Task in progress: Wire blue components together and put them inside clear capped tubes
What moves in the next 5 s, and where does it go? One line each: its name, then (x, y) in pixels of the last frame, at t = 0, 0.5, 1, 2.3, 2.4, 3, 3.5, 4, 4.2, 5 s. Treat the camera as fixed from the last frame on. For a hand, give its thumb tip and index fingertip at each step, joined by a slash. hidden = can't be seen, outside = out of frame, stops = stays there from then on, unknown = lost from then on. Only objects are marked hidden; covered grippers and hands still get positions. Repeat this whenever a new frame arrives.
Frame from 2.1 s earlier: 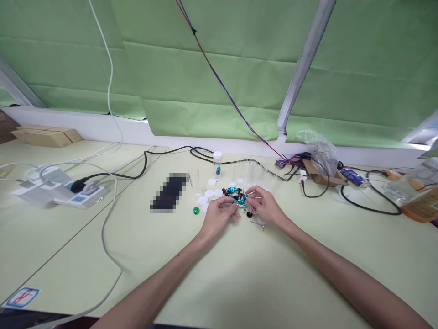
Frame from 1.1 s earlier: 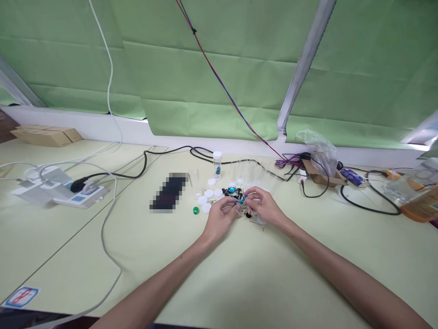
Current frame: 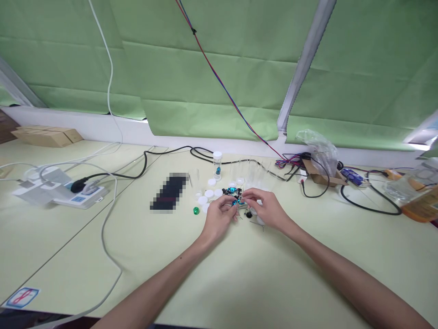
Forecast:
small blue component with wire leads: (237, 203) (237, 206) (238, 209) (242, 213) (242, 213) (235, 204) (235, 204) (237, 207) (236, 209) (237, 211)
left hand: (242, 203)/(239, 203) (241, 208)/(242, 205) (242, 211)/(245, 209) (246, 216)/(250, 219) (246, 213)/(249, 215) (240, 204)/(238, 202) (240, 204)/(238, 202) (239, 200)/(240, 202) (239, 200)/(239, 205) (242, 202)/(242, 211)
right hand: (246, 199)/(241, 197) (248, 201)/(239, 205) (248, 206)/(239, 210) (246, 203)/(235, 202) (245, 202)/(237, 198) (252, 212)/(248, 212) (251, 211)/(246, 213) (252, 211)/(247, 211) (251, 215)/(243, 213) (244, 220)/(235, 220)

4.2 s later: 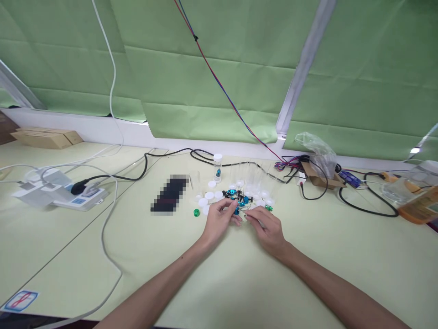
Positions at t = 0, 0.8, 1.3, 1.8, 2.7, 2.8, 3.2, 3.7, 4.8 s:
left hand: (240, 202)/(240, 207) (243, 204)/(243, 213) (243, 204)/(244, 212) (244, 204)/(245, 206) (246, 210)/(245, 207) stops
right hand: (251, 217)/(244, 215) (245, 221)/(235, 222) (247, 219)/(241, 218) (256, 207)/(252, 210) (255, 207)/(252, 219) (255, 207)/(252, 219) (254, 206)/(254, 221) (256, 205)/(253, 218) (258, 204)/(255, 211)

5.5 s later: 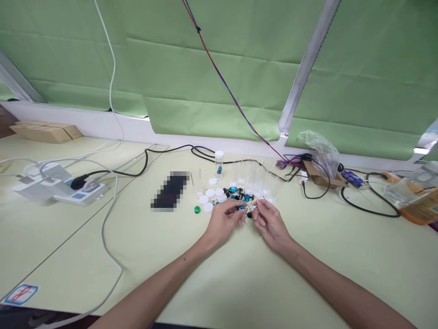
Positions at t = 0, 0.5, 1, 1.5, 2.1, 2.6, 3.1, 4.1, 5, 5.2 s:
right hand: (258, 202)/(255, 205) (260, 201)/(257, 209) (257, 202)/(254, 213) (259, 201)/(255, 207) (255, 204)/(252, 202) (256, 203)/(255, 211) (257, 202)/(257, 214) (256, 206)/(254, 211) (255, 211)/(250, 204) (256, 211)/(249, 206)

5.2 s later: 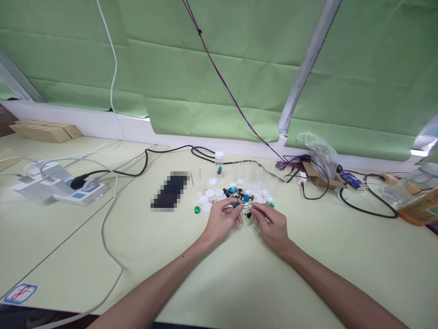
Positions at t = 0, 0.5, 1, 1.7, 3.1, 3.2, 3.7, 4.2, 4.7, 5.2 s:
right hand: (255, 211)/(249, 206) (257, 208)/(252, 210) (256, 208)/(257, 219) (256, 209)/(254, 203) (254, 210)/(249, 204) (254, 210)/(249, 205) (256, 208)/(251, 212) (255, 203)/(255, 215) (255, 208)/(252, 202) (258, 209)/(251, 210)

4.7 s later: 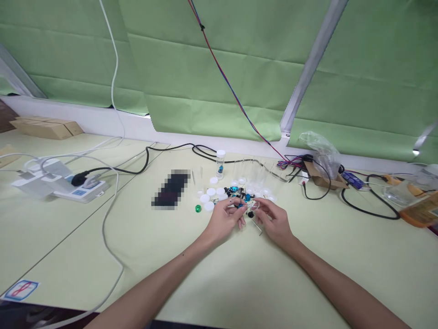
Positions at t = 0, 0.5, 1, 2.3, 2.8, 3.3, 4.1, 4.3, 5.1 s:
right hand: (257, 208)/(253, 201) (259, 209)/(252, 209) (254, 207)/(252, 218) (258, 210)/(252, 210) (255, 208)/(256, 216) (255, 204)/(255, 214) (258, 211)/(253, 211) (256, 210)/(255, 218) (253, 206)/(253, 213)

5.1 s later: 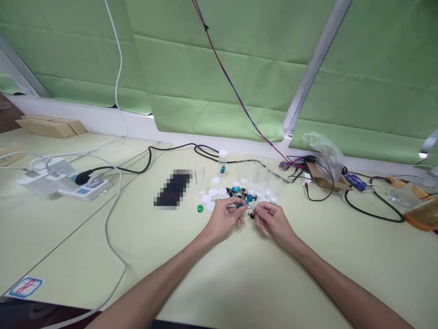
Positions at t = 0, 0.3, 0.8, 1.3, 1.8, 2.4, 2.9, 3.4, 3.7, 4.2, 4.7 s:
left hand: (251, 207)/(249, 210) (249, 204)/(248, 207) (250, 206)/(249, 210) (252, 208)/(251, 210) (252, 209)/(251, 211) (252, 209)/(251, 211) (252, 208)/(248, 200) (252, 208)/(248, 201) (252, 209)/(248, 201) (252, 207)/(247, 200) (243, 198)/(239, 198)
right hand: (256, 207)/(255, 214) (256, 210)/(255, 202) (257, 210)/(254, 208) (259, 204)/(260, 217) (259, 203)/(259, 215) (260, 212)/(254, 208) (262, 213)/(254, 208) (262, 213)/(255, 213) (261, 213)/(255, 214) (260, 212)/(254, 210) (257, 213)/(251, 213)

